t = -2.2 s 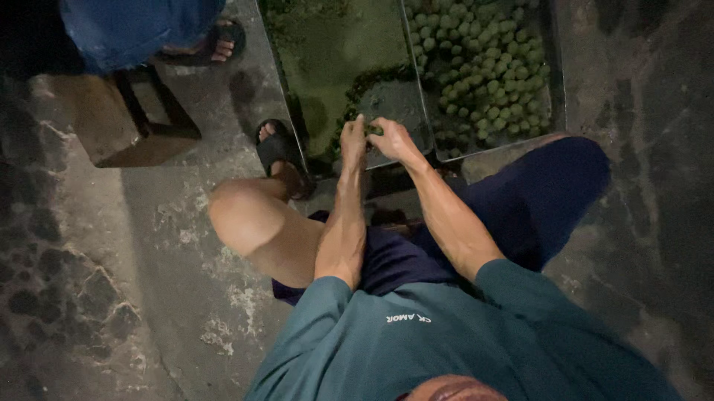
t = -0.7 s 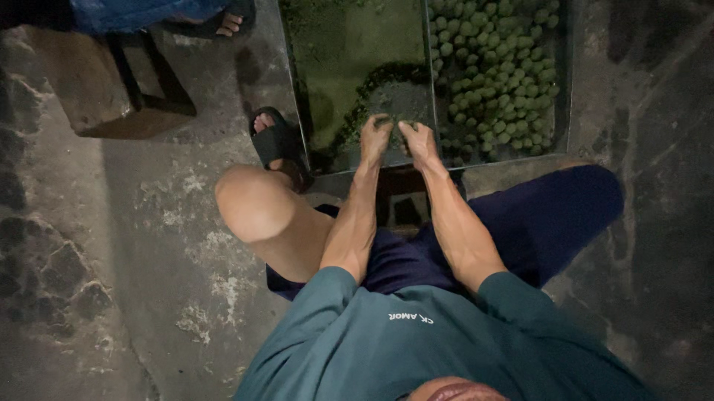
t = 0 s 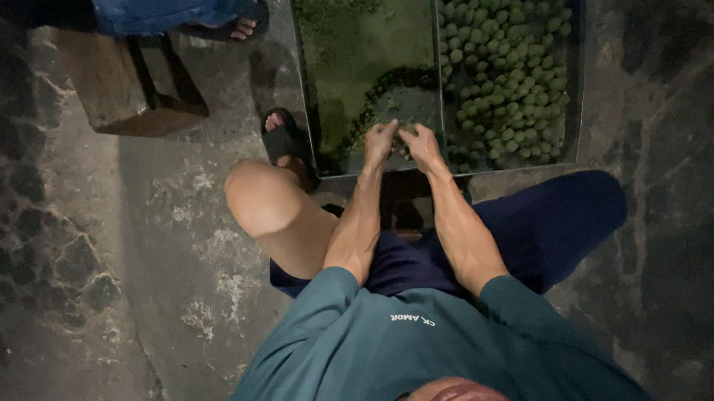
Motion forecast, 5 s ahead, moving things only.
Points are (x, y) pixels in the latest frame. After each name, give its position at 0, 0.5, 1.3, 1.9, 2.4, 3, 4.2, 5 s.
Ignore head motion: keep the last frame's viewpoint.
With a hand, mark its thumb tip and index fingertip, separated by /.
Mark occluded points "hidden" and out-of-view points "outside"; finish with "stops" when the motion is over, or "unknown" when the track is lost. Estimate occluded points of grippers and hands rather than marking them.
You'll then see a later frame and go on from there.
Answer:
green paste ball: (394, 143) (386, 129) hidden hidden hidden hidden hidden hidden
left hand: (394, 123)/(391, 132) (388, 126)/(387, 122) (359, 113)/(365, 130) (348, 136)/(359, 141) (370, 134)/(387, 145) (398, 126)/(409, 140) (369, 125)/(374, 145) (375, 136)/(389, 136)
right hand: (401, 129)/(417, 123) (409, 124)/(416, 123) (445, 107)/(441, 132) (411, 128)/(412, 114) (381, 158)/(377, 148) (398, 145)/(399, 142) (415, 135)/(415, 137) (427, 130)/(420, 147)

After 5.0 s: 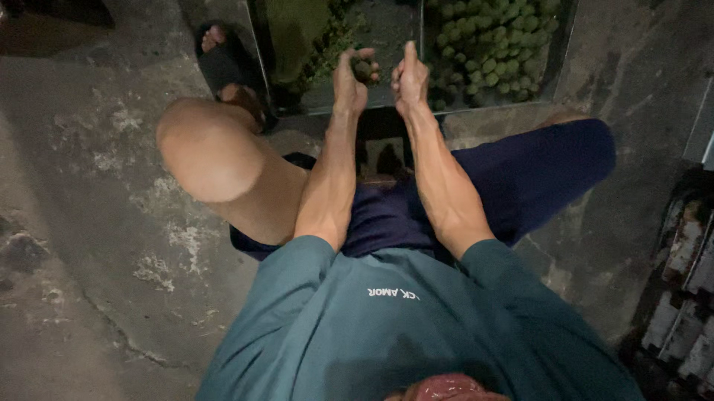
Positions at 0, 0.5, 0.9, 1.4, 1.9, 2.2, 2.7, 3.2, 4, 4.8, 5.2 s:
green paste ball: (361, 70) (351, 72) (343, 73) (353, 62) (360, 64) hidden hidden hidden hidden hidden hidden
left hand: (347, 53)/(364, 55) (339, 45)/(348, 63) (323, 55)/(345, 58) (342, 40)/(357, 49) (349, 43)/(361, 44) (344, 42)/(353, 64) (410, 22)/(409, 11) (309, 60)/(310, 58) (336, 41)/(351, 54) (348, 29)/(354, 51) (372, 36)/(369, 41)
right hand: (411, 47)/(402, 69) (406, 45)/(407, 75) (415, 38)/(400, 54) (414, 33)/(399, 48) (397, 48)/(391, 49) (406, 49)/(402, 72) (400, 58)/(404, 24) (361, 31)/(340, 9) (357, 70)/(350, 56) (381, 31)/(389, 28) (384, 22)/(400, 18)

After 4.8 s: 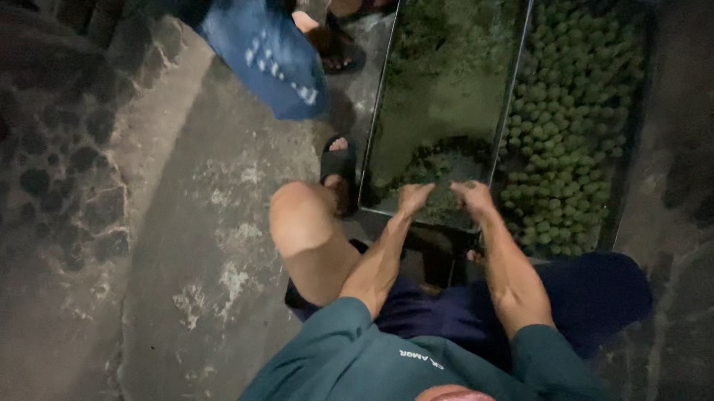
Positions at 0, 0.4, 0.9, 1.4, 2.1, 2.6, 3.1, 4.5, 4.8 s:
left hand: (430, 173)/(428, 189) (445, 183)/(441, 187) (446, 177)/(447, 190) (438, 179)/(442, 185) (438, 177)/(444, 190) (437, 168)/(438, 184) (430, 168)/(430, 184) (419, 176)/(429, 181) (417, 180)/(420, 196)
right hand: (454, 182)/(459, 182) (457, 177)/(470, 178) (459, 182)/(468, 190) (460, 176)/(466, 192) (460, 176)/(460, 187) (481, 172)/(471, 193) (476, 180)/(468, 193) (455, 191)/(450, 191) (451, 197)/(446, 211)

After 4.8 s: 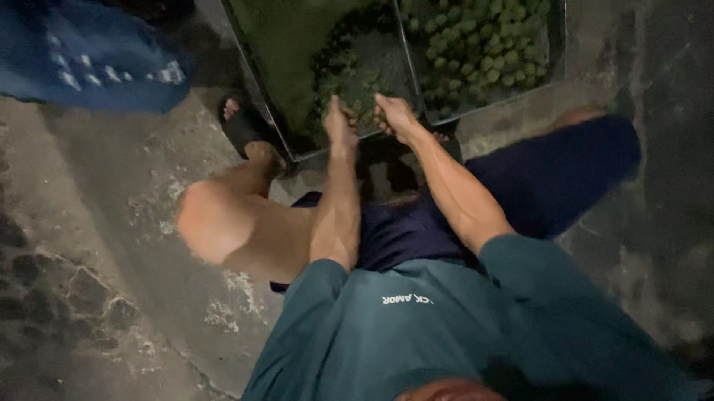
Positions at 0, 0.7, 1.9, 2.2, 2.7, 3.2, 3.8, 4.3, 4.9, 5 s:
left hand: (333, 97)/(345, 112) (341, 51)/(341, 32) (339, 79)/(360, 96) (356, 82)/(363, 110) (348, 83)/(355, 106) (356, 87)/(364, 101) (350, 88)/(355, 97) (347, 80)/(358, 89) (335, 93)/(345, 100) (343, 96)/(351, 110)
right hand: (377, 95)/(379, 112) (358, 73)/(364, 57) (356, 109)/(346, 90) (365, 109)/(363, 100) (361, 93)/(378, 73) (364, 84)/(380, 76) (365, 73)/(376, 89) (372, 78)/(375, 89) (403, 78)/(392, 92) (393, 75)/(388, 102)

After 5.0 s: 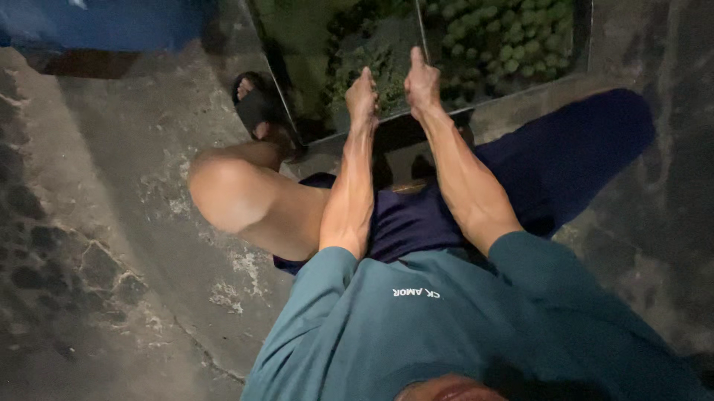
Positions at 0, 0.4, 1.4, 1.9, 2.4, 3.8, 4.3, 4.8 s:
green paste ball: (364, 87) (349, 89) (365, 87) hidden hidden (369, 97) hidden hidden
green paste ball: (419, 78) (416, 66) (392, 83) hidden hidden (401, 98) hidden hidden
left hand: (365, 72)/(373, 87) (337, 75)/(352, 75) (350, 76)/(369, 75) (347, 64)/(359, 83) (342, 51)/(358, 67) (355, 81)/(365, 79) (431, 63)/(434, 50) (371, 90)/(360, 76)
right hand: (420, 51)/(412, 80) (421, 46)/(414, 55) (398, 56)/(398, 80) (401, 51)/(403, 80) (399, 52)/(402, 74) (396, 89)/(393, 93) (483, 70)/(491, 54) (396, 72)/(396, 59)

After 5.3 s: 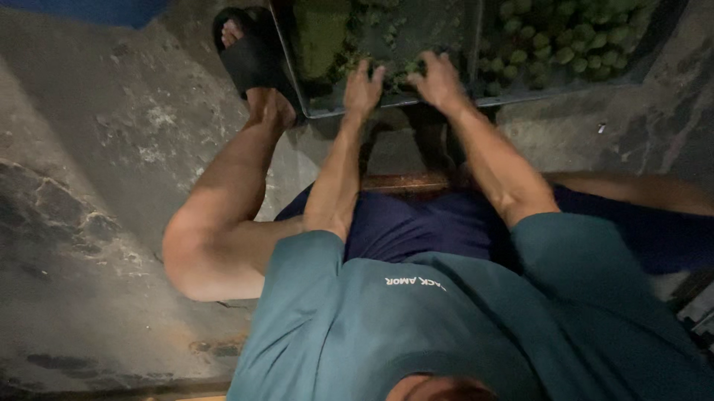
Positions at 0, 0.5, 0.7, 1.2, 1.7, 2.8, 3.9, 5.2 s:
green paste ball: hidden (425, 56) (402, 44) (437, 27) hidden (414, 41) (406, 45) (432, 49)
green paste ball: hidden hidden hidden (378, 24) hidden (390, 43) hidden (397, 51)
left hand: (380, 71)/(364, 59) (369, 46)/(369, 49) (389, 24)/(402, 32) (394, 21)/(374, 16) (390, 29)/(395, 41) (392, 18)/(401, 33) (371, 14)/(387, 38) (390, 30)/(402, 33)
right hand: (415, 73)/(429, 48) (418, 62)/(423, 54) (396, 66)/(408, 40) (421, 33)/(434, 15) (413, 18)/(415, 31) (428, 9)/(422, 14) (402, 53)/(407, 47) (437, 24)/(435, 24)

